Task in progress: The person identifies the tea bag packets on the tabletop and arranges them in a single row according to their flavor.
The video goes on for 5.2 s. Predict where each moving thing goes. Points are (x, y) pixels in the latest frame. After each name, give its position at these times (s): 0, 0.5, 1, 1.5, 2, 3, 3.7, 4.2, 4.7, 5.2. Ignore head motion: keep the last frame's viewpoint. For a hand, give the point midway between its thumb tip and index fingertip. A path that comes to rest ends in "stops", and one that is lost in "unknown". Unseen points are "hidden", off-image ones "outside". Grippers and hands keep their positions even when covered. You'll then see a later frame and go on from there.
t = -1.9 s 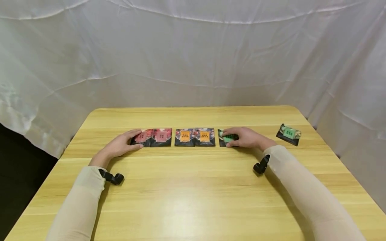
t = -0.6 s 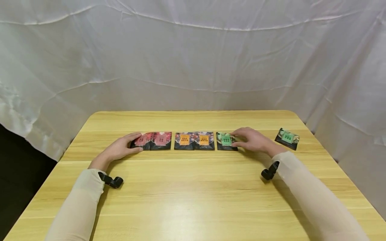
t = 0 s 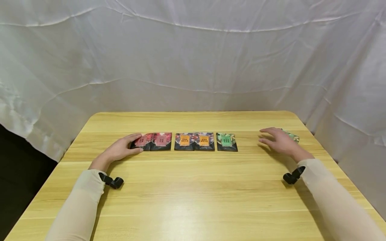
green and black tea packet: (288, 138) (287, 139) (287, 139) (287, 139) (287, 140) (276, 141) (260, 143) (251, 144) (246, 143) (245, 142)
right hand: (260, 135) (277, 135) (281, 135) (283, 135) (282, 135) (270, 138) (255, 141) (246, 143) (242, 142) (241, 142)

